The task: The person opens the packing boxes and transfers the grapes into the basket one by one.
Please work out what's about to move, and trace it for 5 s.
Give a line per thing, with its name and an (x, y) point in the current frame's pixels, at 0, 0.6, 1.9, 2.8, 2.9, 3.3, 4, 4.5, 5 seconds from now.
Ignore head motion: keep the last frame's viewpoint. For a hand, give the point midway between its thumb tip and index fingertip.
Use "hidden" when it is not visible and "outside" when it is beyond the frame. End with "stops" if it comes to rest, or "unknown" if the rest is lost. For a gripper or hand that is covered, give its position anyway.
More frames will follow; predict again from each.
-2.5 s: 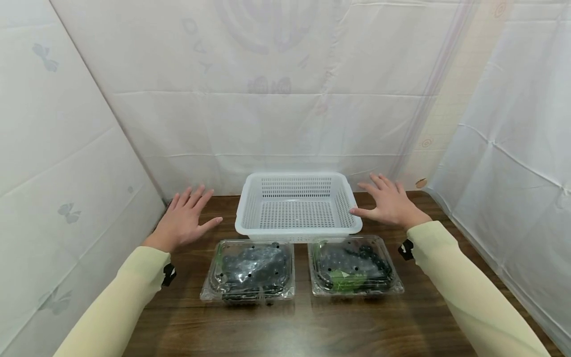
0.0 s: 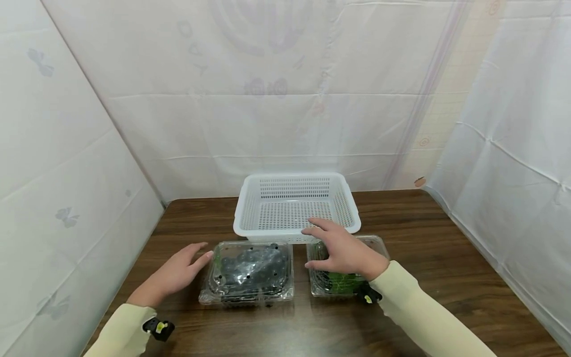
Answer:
left hand: (202, 250) (204, 259) (204, 268) stops
right hand: (298, 250) (283, 262) (241, 286) (220, 291) (218, 290) (215, 288) (211, 289) stops

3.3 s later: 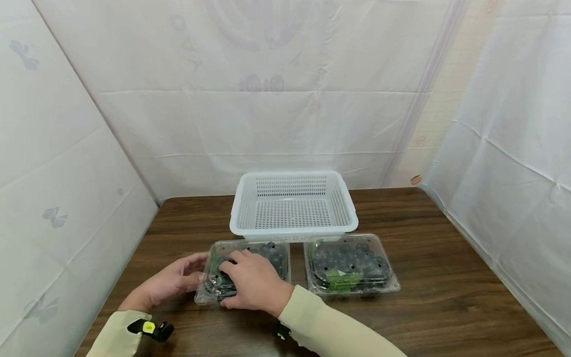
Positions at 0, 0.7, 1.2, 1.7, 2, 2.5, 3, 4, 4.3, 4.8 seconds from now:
right hand: (211, 288) (207, 289) (207, 293) (206, 291) (205, 294) (206, 290) (211, 289) (253, 283) (258, 286) (258, 288)

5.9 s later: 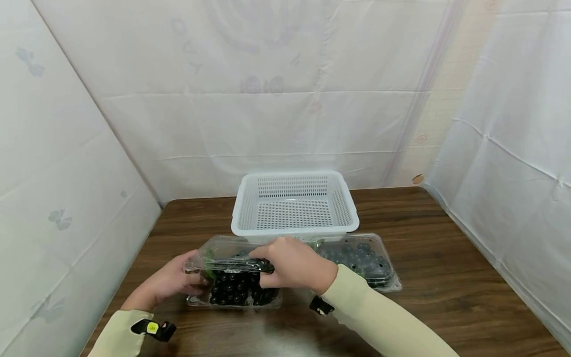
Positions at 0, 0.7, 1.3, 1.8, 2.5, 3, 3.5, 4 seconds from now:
clear plastic clamshell box: (236, 274) (225, 274) (213, 271) (201, 269) (196, 269) (195, 270) (194, 270) (192, 279)
bunch of dark grapes: (240, 280) (225, 279) (203, 277) (190, 275) (184, 276) (184, 278) (182, 278) (172, 285)
left hand: (198, 266) (185, 254) (178, 239) (177, 237) (159, 238) (143, 272) (142, 276) (135, 278)
right hand: (248, 268) (239, 247) (233, 239) (228, 248) (224, 247) (218, 230) (218, 235) (226, 259)

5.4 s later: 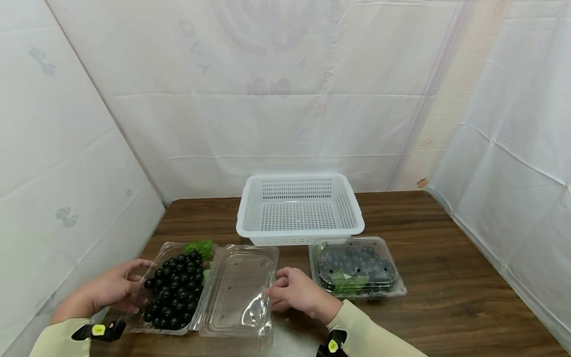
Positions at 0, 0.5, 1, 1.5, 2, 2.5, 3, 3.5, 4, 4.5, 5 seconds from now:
clear plastic clamshell box: (203, 290) (204, 290) (204, 290) (212, 288) (223, 287) (240, 286) stops
bunch of dark grapes: (176, 290) (176, 289) (176, 289) (186, 289) (199, 288) (215, 288) stops
left hand: (138, 276) (138, 276) (139, 277) (148, 279) (162, 278) (178, 276) stops
right hand: (263, 286) (235, 284) (203, 293) (214, 297) (226, 295) (244, 292) (248, 290) (229, 272) (219, 280) (210, 284) (208, 269)

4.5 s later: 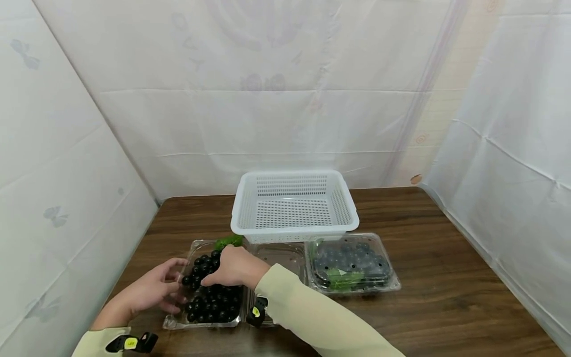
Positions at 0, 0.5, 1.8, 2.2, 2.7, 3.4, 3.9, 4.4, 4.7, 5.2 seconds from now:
bunch of dark grapes: (213, 286) (211, 285) (210, 285) (212, 284) (213, 283) (213, 281) (212, 278) (212, 273) (212, 266) (217, 253)
right hand: (205, 282) (203, 267) (201, 263) (204, 261) (208, 258) (207, 257) (206, 254) (195, 258) (197, 255) (201, 242)

